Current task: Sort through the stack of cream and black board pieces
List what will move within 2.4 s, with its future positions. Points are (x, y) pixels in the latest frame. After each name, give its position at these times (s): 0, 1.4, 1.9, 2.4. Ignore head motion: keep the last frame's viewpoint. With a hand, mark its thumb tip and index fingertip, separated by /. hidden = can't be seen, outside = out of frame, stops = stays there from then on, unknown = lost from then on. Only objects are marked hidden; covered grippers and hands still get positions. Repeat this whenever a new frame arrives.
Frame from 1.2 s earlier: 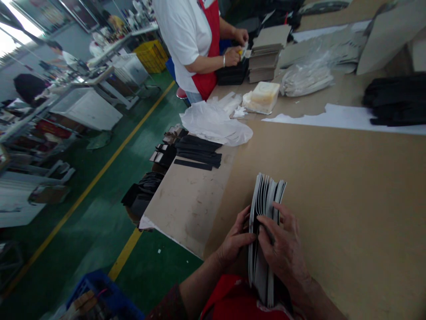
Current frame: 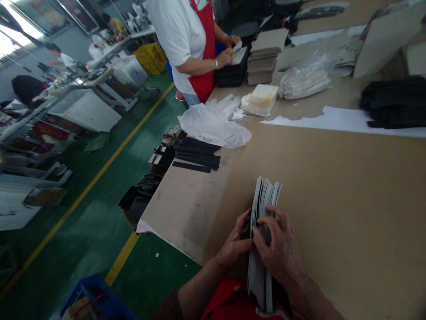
stack of black and cream board pieces: (263, 244) (304, 234) outside hidden
right hand: (256, 227)/(258, 223) (314, 269)/(329, 234) unknown

